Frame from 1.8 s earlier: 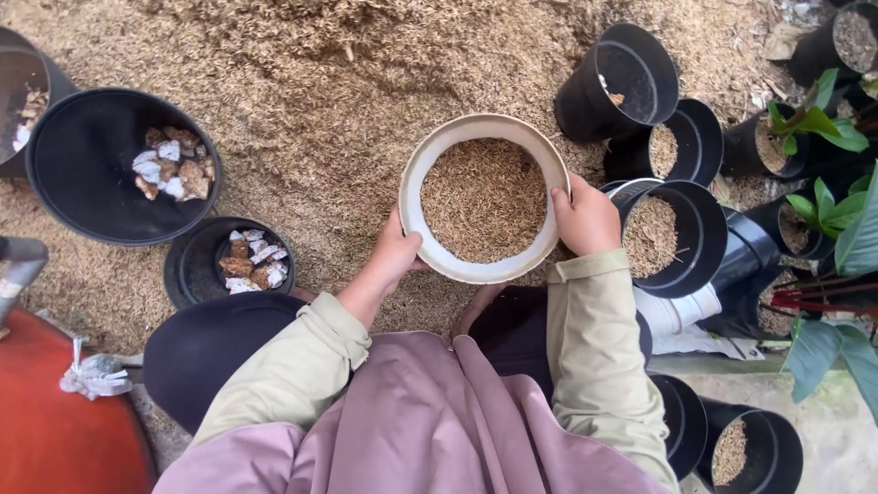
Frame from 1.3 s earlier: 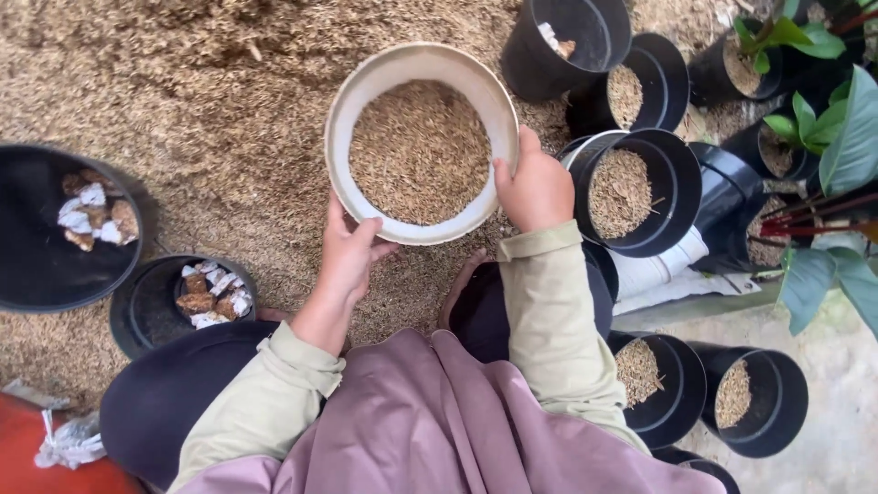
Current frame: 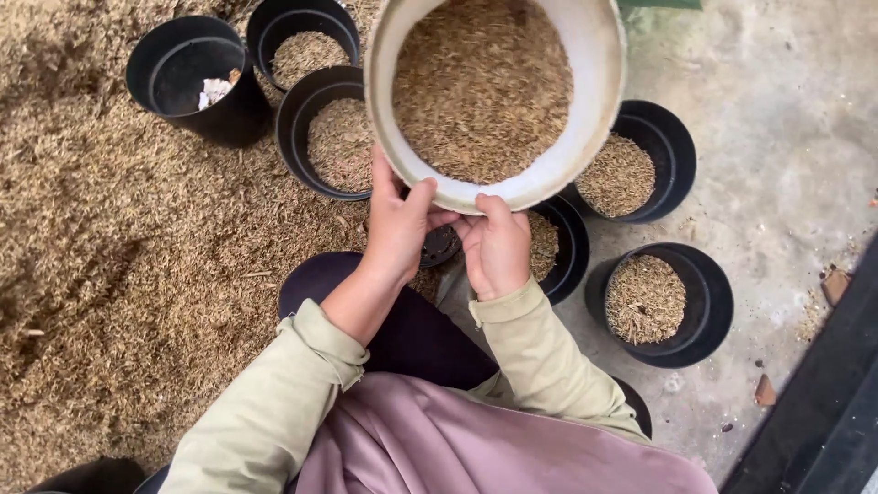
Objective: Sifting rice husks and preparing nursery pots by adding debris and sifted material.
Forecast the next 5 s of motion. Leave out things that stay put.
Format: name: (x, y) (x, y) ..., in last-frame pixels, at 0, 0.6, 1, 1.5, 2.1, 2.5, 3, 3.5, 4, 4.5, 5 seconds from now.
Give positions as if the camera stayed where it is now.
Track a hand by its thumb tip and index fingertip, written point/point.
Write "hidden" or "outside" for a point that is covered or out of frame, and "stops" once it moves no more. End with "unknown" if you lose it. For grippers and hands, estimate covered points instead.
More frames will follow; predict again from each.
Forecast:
large white pot of rice husks: (494, 85) (851, 171) (807, 191) (796, 210) stops
black pot of rice husks: (635, 162) (635, 162) (635, 162) (636, 162) (690, 110) (714, 101) stops
black pot of rice husks: (551, 247) (551, 247) (551, 247) (551, 247) (551, 247) (540, 256) (597, 189) (616, 169) stops
black pot of rice husks: (664, 305) (664, 305) (664, 305) (664, 305) (664, 305) (664, 305) (664, 305) (662, 303) (687, 312) (718, 296) (718, 296)
left hand: (429, 180)/(373, 136) (635, 284)/(645, 234) (626, 293)/(630, 248) (608, 294)/(613, 247) (597, 277)/(597, 234) (583, 281)/(584, 245) (588, 288)/(591, 245) (594, 318)/(613, 275) (596, 330)/(614, 290) (581, 329)/(595, 291) (504, 269)/(491, 224)
right hand: (480, 194)/(497, 176) (756, 203)/(756, 205) (737, 223)/(725, 215) (652, 196)/(674, 182) (689, 151)/(704, 160) (572, 231)/(576, 224) (643, 206)/(652, 207) (690, 264)/(687, 254) (750, 335)/(758, 323) (669, 274)/(681, 269) (482, 231)/(487, 228)

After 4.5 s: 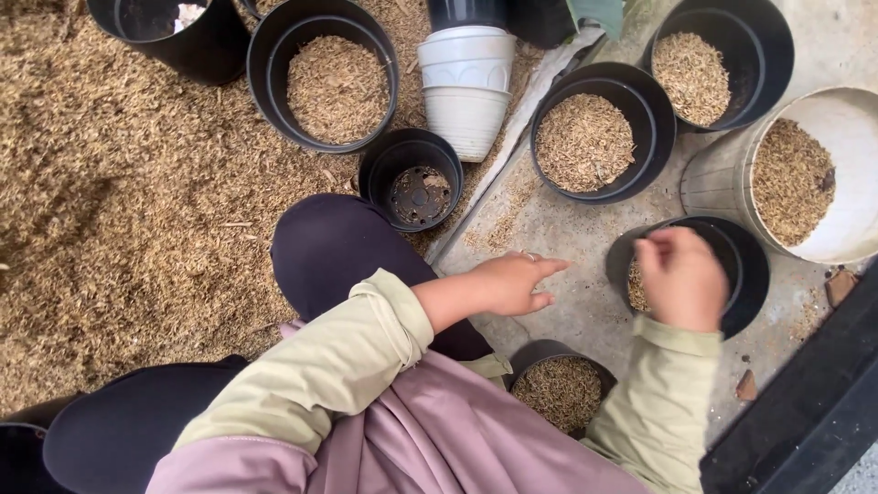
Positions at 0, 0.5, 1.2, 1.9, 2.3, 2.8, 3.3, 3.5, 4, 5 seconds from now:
black pot of rice husks: (322, 75) (322, 75) (322, 75) (305, 65) (312, 48) (314, 44) (320, 52) (328, 58) (326, 39) outside
left hand: (548, 298)/(566, 260) (474, 234)/(463, 186) (449, 246)/(451, 224) (284, 98)/(288, 96) (296, 88)/(265, 75) (304, 86)/(295, 86) (296, 105)/(273, 70) (301, 114)/(278, 80) (293, 102)/(260, 70) (527, 172)/(548, 121)
right hand: (644, 245)/(657, 240) (464, 199)/(471, 196) (471, 186)/(484, 181) (393, 86)/(415, 91) (408, 95)/(422, 69) (390, 78)/(410, 61) (402, 94)/(417, 76) (410, 96)/(425, 76) (409, 84)/(416, 73) (717, 68)/(706, 66)

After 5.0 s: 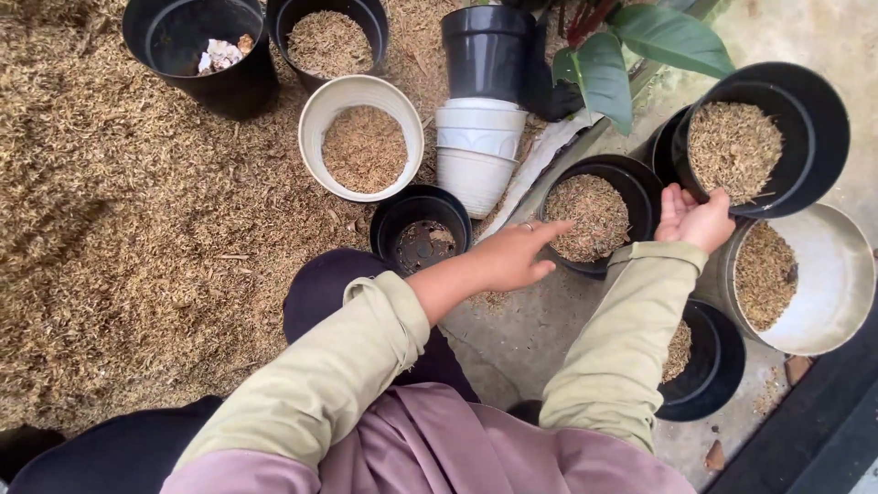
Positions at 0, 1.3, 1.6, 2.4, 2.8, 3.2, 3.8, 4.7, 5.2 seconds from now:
black pot of rice husks: (763, 140) (755, 167) stops
white ribbed pot of rice husks: (361, 139) (388, 123) (493, 138) (641, 215) (634, 230) (626, 241) stops
black pot of rice husks: hidden (367, 148) (367, 148) (367, 148) (367, 148) (372, 153) (377, 147) (832, 284) (814, 279)
left hand: (543, 267)/(567, 222) (302, 135)/(294, 119) (392, 145)/(396, 138) (533, 263)/(534, 229) (514, 277)/(521, 240) (390, 223)/(391, 199) (340, 197)/(320, 214) (650, 394)/(679, 336) (602, 386)/(622, 332)
right hand: (718, 191)/(707, 184) (422, 161)/(444, 136) (535, 180)/(545, 169) (693, 246)/(700, 243) (675, 245)/(713, 227) (417, 184)/(442, 164) (427, 156)/(436, 161) (771, 349)/(808, 354) (791, 325)/(780, 320)

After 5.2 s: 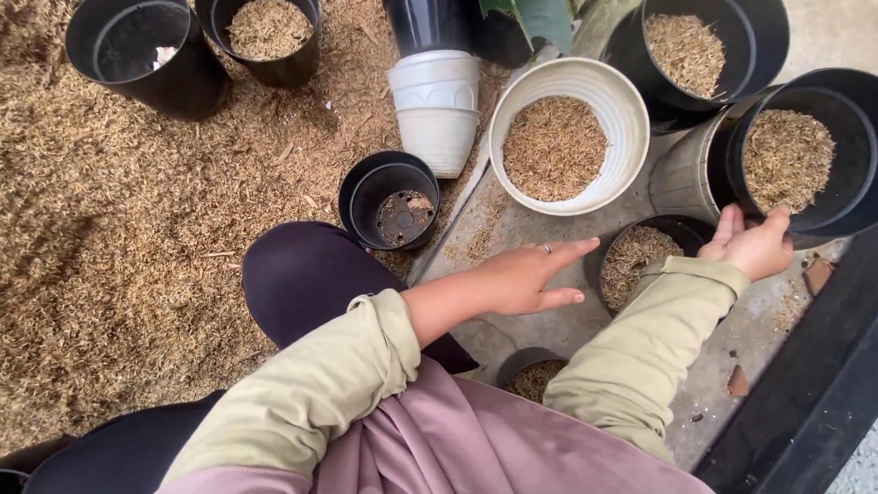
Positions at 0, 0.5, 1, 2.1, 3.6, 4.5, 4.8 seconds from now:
black pot of rice husks: (807, 155) (777, 144) (777, 144) hidden hidden hidden hidden
small black pot with drainage holes: (390, 200) (390, 200) (407, 183) (385, 186) (179, 336) (161, 329) (163, 326)
left hand: (576, 296)/(593, 239) (488, 253)/(499, 206) (375, 190)/(372, 166) (339, 189)/(338, 169) (159, 395)/(147, 386) (182, 388)/(173, 383) (183, 382)/(169, 381)
right hand: (786, 210)/(777, 210) (648, 177)/(684, 144) (454, 194)/(475, 176) (464, 142)/(472, 138) (201, 272)/(206, 263) (211, 280)/(184, 264) (212, 279)/(190, 265)

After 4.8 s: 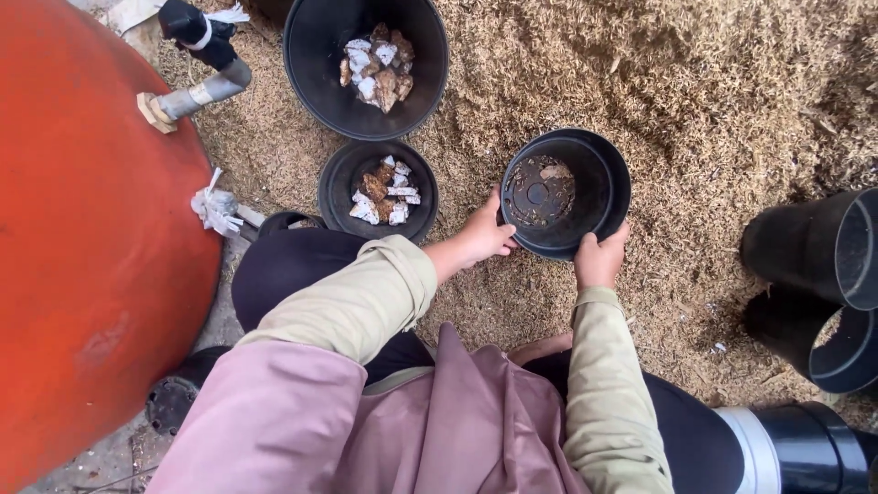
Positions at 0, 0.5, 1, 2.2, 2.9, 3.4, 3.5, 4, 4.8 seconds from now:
small black pot with drainage holes: (564, 193) (564, 194) (577, 196) (572, 250) (572, 280) (580, 286) (580, 287) (587, 301) (587, 301)
left hand: (511, 223)/(494, 183) (529, 211)/(504, 176) (522, 210)/(514, 170) (524, 228)/(518, 211) (528, 259)/(536, 232) (546, 265)/(555, 226) (549, 267)/(556, 228) (548, 222)/(555, 200) outside
right hand: (590, 234)/(609, 214) (585, 227)/(599, 229) (586, 241)/(600, 223) (620, 267)/(626, 257) (615, 292)/(626, 283) (619, 287)/(639, 282) (623, 273)/(645, 264) (561, 223)/(580, 204) (415, 119)/(428, 67)

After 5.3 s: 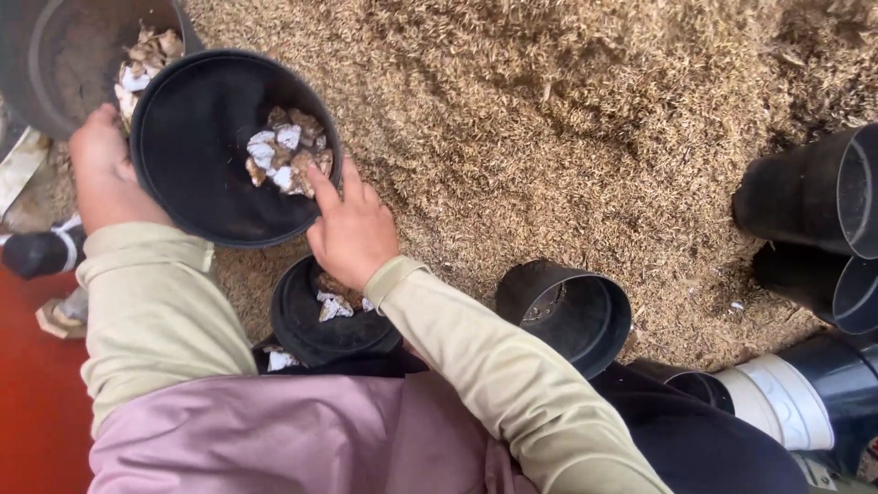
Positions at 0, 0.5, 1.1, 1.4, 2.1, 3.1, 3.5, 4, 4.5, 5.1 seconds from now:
grey pot of debris chunks: (96, 58) (18, 14) (420, 83) (630, 253) (618, 255) (631, 268) (628, 266) (611, 252) (576, 219) (594, 238)
pale debris chunk: hidden hidden hidden hidden hidden hidden (558, 206) (589, 216) (614, 310) (574, 330)
left hand: (102, 105)/(122, 109) outside (374, 153)/(384, 106) (518, 302)/(548, 257) (518, 297)/(495, 228) (515, 301)/(521, 226) (510, 299)/(517, 224) (511, 295)/(503, 218) (489, 277)/(471, 206) (500, 291)/(481, 222)
right hand: (321, 222)/(316, 164) (302, 225)/(321, 163) (598, 254)/(617, 195) (691, 299)/(726, 256) (689, 319)/(733, 295) (574, 215)/(576, 200) (547, 234)/(573, 189) (597, 239)/(592, 220) (633, 317)/(622, 299) (605, 308)/(602, 314)

